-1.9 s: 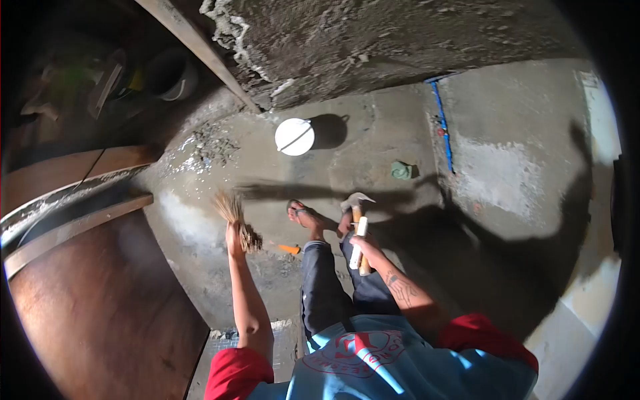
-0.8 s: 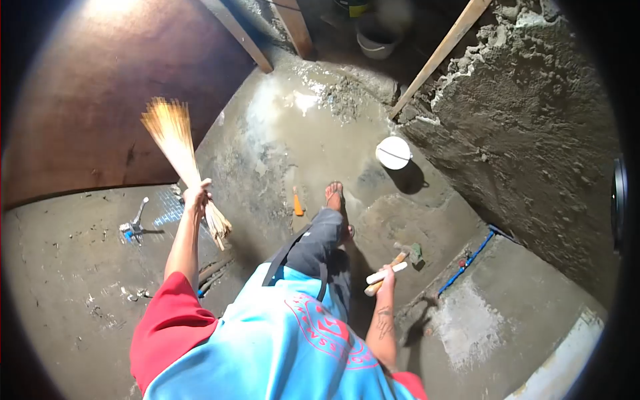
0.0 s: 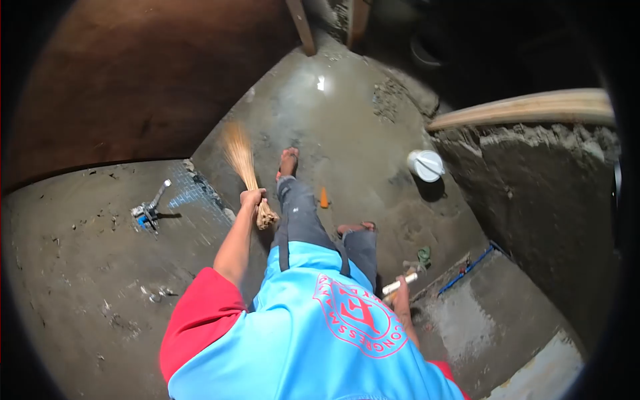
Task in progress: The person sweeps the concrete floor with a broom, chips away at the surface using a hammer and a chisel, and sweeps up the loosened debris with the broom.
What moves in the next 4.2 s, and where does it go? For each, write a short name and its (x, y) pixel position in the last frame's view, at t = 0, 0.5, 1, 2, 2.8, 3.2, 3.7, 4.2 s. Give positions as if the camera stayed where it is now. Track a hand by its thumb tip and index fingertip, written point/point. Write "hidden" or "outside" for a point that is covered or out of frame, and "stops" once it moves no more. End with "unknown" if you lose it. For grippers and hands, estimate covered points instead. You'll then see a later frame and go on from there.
stick broom: (249, 177) (231, 100) (227, 96) hidden (248, 114) (248, 114) (248, 114) hidden
claw hammer with wooden handle: (402, 283) (347, 255) (318, 268) (268, 257) (317, 251) (343, 247) (346, 240) (356, 252)
white chisel: (399, 284) (338, 266) (306, 276) (257, 254) (309, 245) (336, 242) (337, 237) (348, 250)
small white lidded pail with yellow label: (425, 165) (425, 165) (425, 165) (425, 165) (407, 179) (329, 182) (302, 180) (307, 180)
left hand: (264, 189)/(261, 192) (215, 85)/(217, 84) (229, 91)/(230, 86) (439, 164)/(446, 152) (409, 183)/(403, 174) (330, 190)/(329, 186) (303, 187)/(304, 184) (342, 208)/(342, 204)
right hand: (400, 277)/(398, 280) (336, 261)/(334, 266) (304, 270)/(305, 274) (263, 250)/(258, 252) (314, 241)/(310, 244) (341, 239)/(340, 242) (341, 235)/(340, 238) (354, 248)/(350, 248)

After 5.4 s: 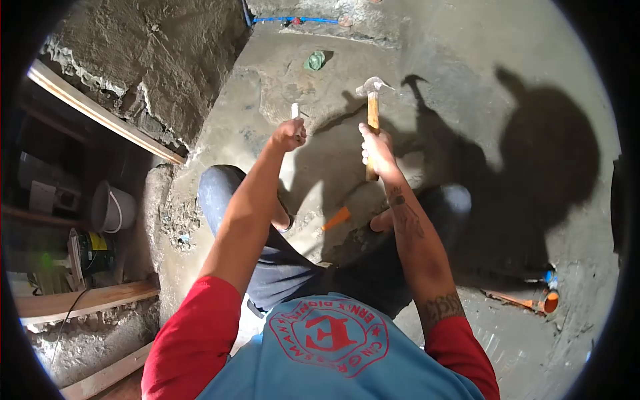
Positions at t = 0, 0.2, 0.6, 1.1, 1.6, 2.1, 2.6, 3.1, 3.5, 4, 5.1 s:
claw hammer with wooden handle: (373, 122) (358, 113) (335, 131) (324, 122) (324, 119) (321, 115) (322, 108) (321, 108) (326, 133) (329, 112) (351, 95)
white chisel: (296, 117) (291, 111) (308, 125) (309, 124) (309, 125) (309, 125) (309, 127) (309, 126) (307, 130) (296, 124) (341, 102)
left hand: (304, 119)/(303, 121) (297, 115)/(296, 124) (309, 131)/(303, 134) (310, 132)/(303, 135) (310, 133)/(304, 136) (310, 133)/(303, 136) (310, 134)/(303, 137) (310, 134)/(303, 137) (308, 138)/(301, 142) (298, 130)/(291, 134) (336, 107)/(325, 110)
right hand: (362, 124)/(365, 137) (356, 114)/(356, 131) (338, 133)/(336, 149) (323, 122)/(327, 135) (323, 123)/(326, 133) (321, 119)/(325, 130) (322, 111)/(323, 124) (322, 110)/(322, 125) (326, 132)/(326, 152) (330, 111)/(328, 128) (336, 89)/(329, 98)

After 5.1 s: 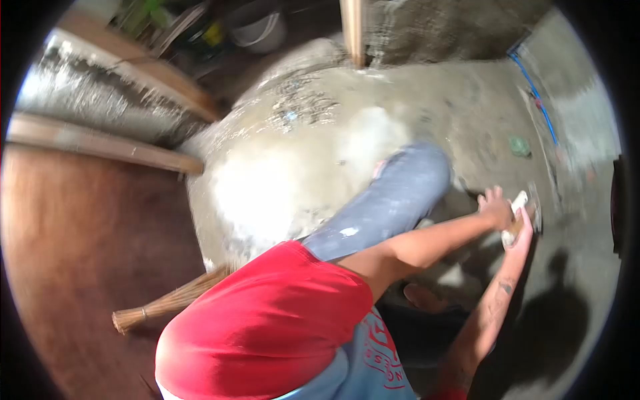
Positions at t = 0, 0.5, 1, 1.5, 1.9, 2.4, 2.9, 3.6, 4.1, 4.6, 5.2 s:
stick broom: (172, 301) (172, 301) (192, 254) (392, 211) (278, 176) (457, 163) (367, 158) (448, 215) (527, 223) (524, 244) (447, 164)
claw hammer with wooden handle: (523, 222) (521, 269) (523, 285) (525, 298) (525, 300) (528, 301) (529, 288) (533, 289) (537, 296) stops
white chisel: (514, 215) (510, 275) (514, 282) (515, 298) (516, 299) (520, 298) (521, 285) (526, 286) (531, 291) stops
left hand: (513, 221)/(504, 207) (183, 255)/(175, 233) (173, 214)/(170, 190) (366, 206)/(382, 193) (262, 191)/(261, 173) (380, 140)/(391, 126) (318, 172)/(318, 160) (369, 189)/(369, 180) (510, 204)/(513, 201) (470, 176)/(476, 173) (376, 110)/(380, 106)
right hand: (523, 206)/(512, 200) (519, 259)/(516, 256) (527, 269)/(524, 269) (530, 286)/(526, 284) (531, 289)/(528, 287) (535, 289)/(530, 286) (537, 275)/(532, 273) (539, 275)/(538, 277) (545, 283)/(540, 283) (544, 285)/(540, 284) (547, 282)/(542, 278)

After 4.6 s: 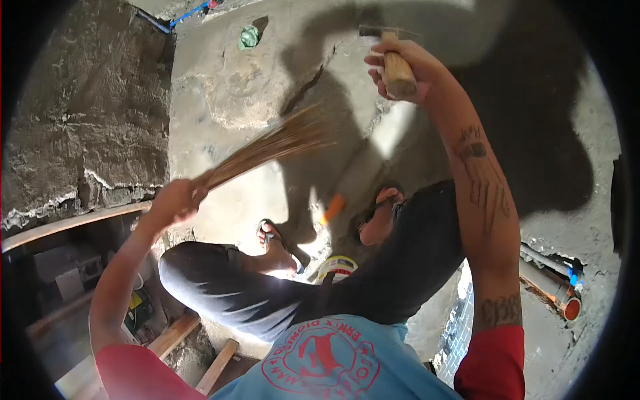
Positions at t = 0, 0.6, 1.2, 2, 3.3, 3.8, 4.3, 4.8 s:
stick broom: (240, 162) (195, 221) (226, 185) (251, 181) (276, 176) (282, 148) (242, 180) (158, 203)
claw hammer with wooden handle: (395, 65) (384, 65) (370, 70) (361, 64) (390, 68) (382, 62) (370, 58) (378, 60)
white chisel: (379, 79) (374, 82) (347, 77) (350, 76) (375, 79) (373, 79) (361, 77) (366, 76)
left hand: (206, 190)/(211, 170) (171, 249)/(172, 237) (212, 231)/(210, 223) (220, 243)/(219, 237) (246, 200)/(248, 183) (266, 167)/(267, 160) (218, 202)/(223, 185) (145, 226)/(148, 212)
right hand: (374, 49)/(376, 55) (365, 47)/(361, 54) (346, 52)/(348, 61) (338, 48)/(345, 52) (366, 45)/(366, 53) (362, 42)/(361, 48) (352, 41)/(347, 46) (357, 40)/(355, 45)

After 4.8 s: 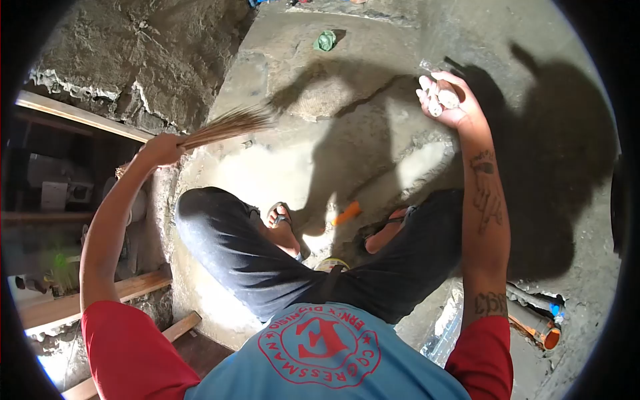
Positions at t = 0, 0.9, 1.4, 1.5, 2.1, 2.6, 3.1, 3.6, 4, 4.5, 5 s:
stick broom: (205, 136) (300, 139) (359, 178) (357, 167) (294, 148) (206, 131) (198, 161) (235, 134) (289, 170) (129, 214) (181, 370)
claw hammer with wooden handle: (444, 92) (448, 92) (450, 94) (450, 92) (446, 90) (447, 91) (445, 93) (446, 93) (449, 91) (435, 85) (433, 77)
left hand: (183, 150)/(190, 140) (281, 144)/(288, 134) (343, 188)/(344, 180) (345, 174)/(346, 165) (274, 159)/(277, 153) (188, 141)/(195, 129) (177, 166)/(176, 165) (216, 138)/(222, 128) (267, 178)/(273, 170) (122, 215)/(124, 207) (179, 383)/(172, 381)
right hand: (436, 73)/(432, 77) (443, 75)/(435, 78) (443, 75)/(441, 80) (444, 74)/(441, 79) (439, 72)/(434, 77) (440, 72)/(436, 75) (436, 76)/(433, 80) (435, 76)/(429, 78) (440, 76)/(434, 77) (419, 76)/(415, 78) (413, 73)/(408, 80)

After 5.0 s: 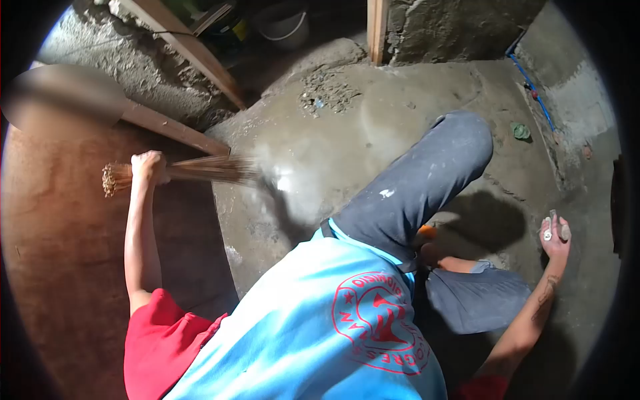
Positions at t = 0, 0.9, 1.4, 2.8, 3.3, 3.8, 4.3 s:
stick broom: (180, 171) (205, 227) hidden hidden hidden hidden hidden
claw hammer with wooden handle: (562, 229) (540, 206) (496, 162) (491, 160) (488, 160) (496, 156) (486, 158)
white chisel: (548, 232) (536, 200) (499, 152) (480, 148) stops
left hand: (164, 178)/(160, 169) (221, 165)/(216, 145) (481, 142)/(473, 149) (476, 152)/(470, 151) stops
right hand: (558, 215)/(552, 214) (548, 194)/(540, 190) (495, 154)/(488, 148) (494, 159)/(483, 168) (492, 157)/(481, 166) (497, 155)/(484, 162) (489, 155)/(479, 165)

